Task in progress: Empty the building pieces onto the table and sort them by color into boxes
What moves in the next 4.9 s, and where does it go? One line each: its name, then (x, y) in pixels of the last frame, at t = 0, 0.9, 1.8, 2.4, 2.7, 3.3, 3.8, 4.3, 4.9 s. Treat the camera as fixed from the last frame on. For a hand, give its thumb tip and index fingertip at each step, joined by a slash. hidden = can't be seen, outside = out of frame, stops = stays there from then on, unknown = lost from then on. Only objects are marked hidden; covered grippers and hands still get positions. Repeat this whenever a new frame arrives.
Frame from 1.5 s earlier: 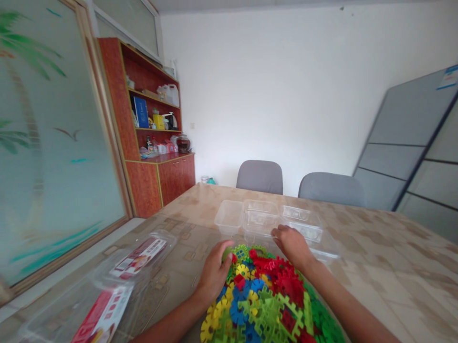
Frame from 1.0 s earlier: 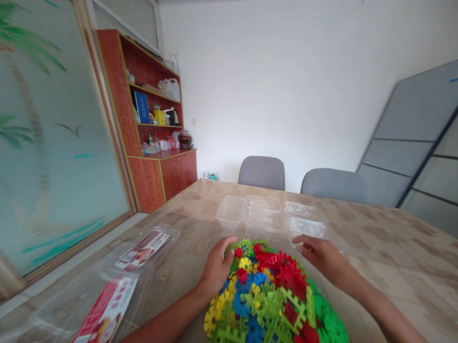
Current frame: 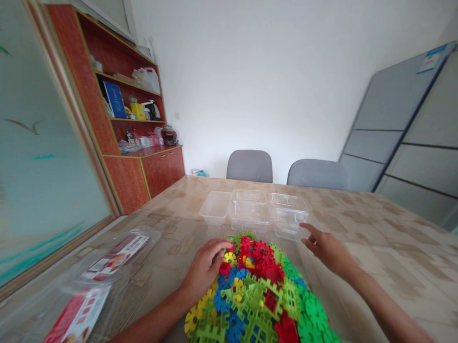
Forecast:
handful of light green lattice pieces: (255, 300) (255, 300) (255, 300) (256, 335) (253, 339) (251, 330) (248, 332) (245, 330) (253, 327)
left hand: (224, 251)/(234, 249) (229, 252)/(238, 251) (234, 272)/(235, 271) (222, 311)/(237, 291) outside/(227, 329) (217, 295)/(232, 286) (231, 280)/(233, 258) (222, 273)/(232, 255) (217, 267)/(230, 253)
right hand: (305, 238)/(298, 227) (287, 293)/(271, 265) (279, 265)/(270, 265) (275, 319)/(262, 318) (272, 335)/(260, 328) (265, 320)/(256, 314) (264, 341)/(244, 316) outside/(244, 340) (269, 309)/(247, 303)

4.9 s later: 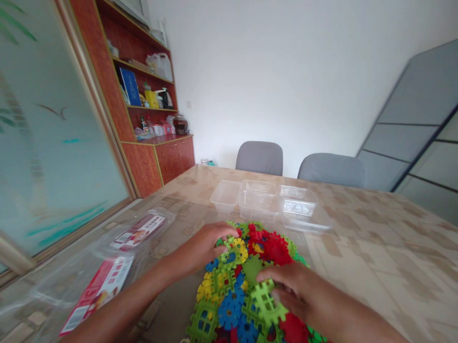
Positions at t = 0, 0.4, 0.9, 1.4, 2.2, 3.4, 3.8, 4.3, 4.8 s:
handful of light green lattice pieces: (263, 303) (258, 303) (259, 304) (258, 302) (259, 298) (259, 299) (259, 297) (255, 293) (253, 288)
left hand: (227, 249)/(240, 238) (232, 274)/(238, 256) (229, 247)/(241, 246) (217, 304)/(239, 261) (221, 257)/(236, 249) (230, 270)/(246, 257) (229, 304)/(239, 256) (228, 298)/(241, 254) (224, 293)/(245, 253)
right hand: (277, 291)/(255, 283) (272, 309)/(258, 292) (269, 342)/(255, 298) (263, 301)/(258, 280) (270, 259)/(255, 252) (291, 340)/(261, 298) (279, 318)/(258, 273) (266, 289)/(251, 256) (265, 295)/(248, 257)

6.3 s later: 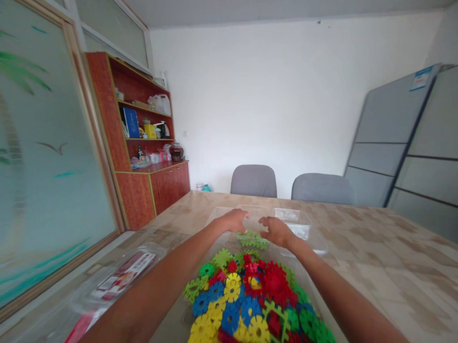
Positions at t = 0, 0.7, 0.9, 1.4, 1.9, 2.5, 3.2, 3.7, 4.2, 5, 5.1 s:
left hand: (250, 225)/(251, 220) (231, 331)/(238, 314) outside outside/(239, 331) unknown
right hand: (260, 229)/(260, 226) (286, 313)/(285, 326) outside (268, 341)/(255, 334) (279, 299)/(266, 295) (283, 308)/(271, 298) (283, 315)/(274, 312) (290, 333)/(274, 315) outside/(263, 306) outside/(261, 325) outside/(260, 325)

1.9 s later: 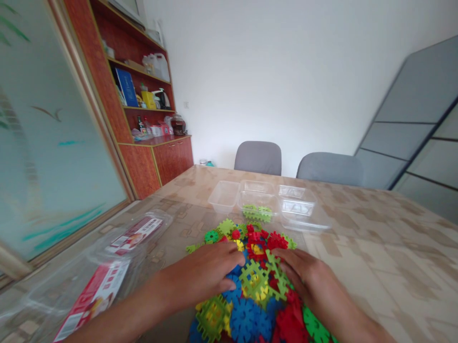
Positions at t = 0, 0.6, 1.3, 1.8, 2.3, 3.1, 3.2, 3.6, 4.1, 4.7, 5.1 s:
bunch of light green window pieces: (213, 316) (213, 316) (222, 313) (206, 318) (215, 297) (230, 302) (228, 297) (230, 277) (222, 276) (216, 277) (214, 272)
light green square frame piece: (278, 274) (276, 284) (277, 284) (274, 283) (272, 284) (267, 282) (266, 281) (264, 277) (268, 280) (273, 282) (273, 283)
right hand: (281, 264)/(268, 260) (283, 271)/(272, 263) (282, 277)/(274, 274) (288, 291)/(274, 276) (283, 306)/(263, 268) (277, 305)/(262, 283) (281, 313)/(260, 283) (277, 291)/(258, 266) unknown

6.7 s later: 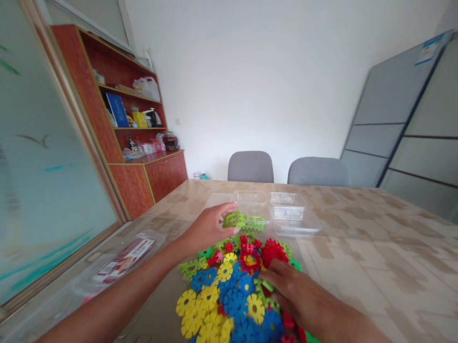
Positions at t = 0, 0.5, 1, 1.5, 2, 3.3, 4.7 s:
bunch of light green window pieces: (233, 221) (244, 220) stops
light green square frame piece: (267, 291) (265, 289) (269, 291) (278, 263) (250, 215) (252, 223) (252, 223)
left hand: (236, 230)/(239, 208) (253, 210)/(250, 206) (235, 229)/(240, 227) (231, 240)/(238, 238) (230, 242)/(236, 241) (250, 282)/(257, 283) (244, 266)/(252, 271)
right hand: (278, 295)/(259, 285) (280, 312)/(262, 280) (285, 313)/(262, 276) (292, 277)/(271, 255) (253, 212)/(250, 204) (259, 211)/(260, 215) (251, 217)/(251, 212)

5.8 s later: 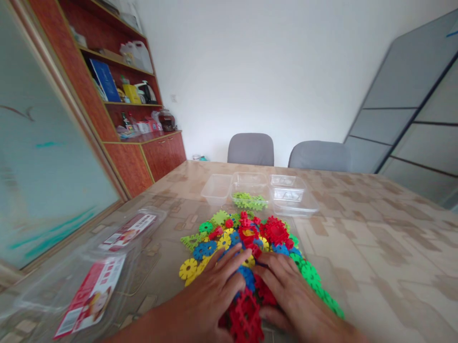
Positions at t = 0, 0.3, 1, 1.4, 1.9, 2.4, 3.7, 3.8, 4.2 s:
pile of colorful building pieces: (250, 272) (244, 266) (243, 278) (249, 274) (246, 278) (250, 279) (253, 272) (253, 273) (255, 276)
left hand: outside/(246, 295) (236, 277)/(236, 257) (240, 302)/(250, 268) (245, 328)/(255, 300) (230, 273)/(247, 272) (228, 266)/(239, 259) (262, 256)/(266, 242) (263, 250)/(265, 247) (257, 230)/(253, 241)
right hand: (259, 311)/(248, 274) (265, 269)/(256, 252) (274, 281)/(261, 272) (291, 252)/(285, 237) (291, 259)/(276, 251) (290, 256)/(279, 257) (275, 236)/(269, 223) (276, 236)/(268, 227) (283, 222)/(275, 224)

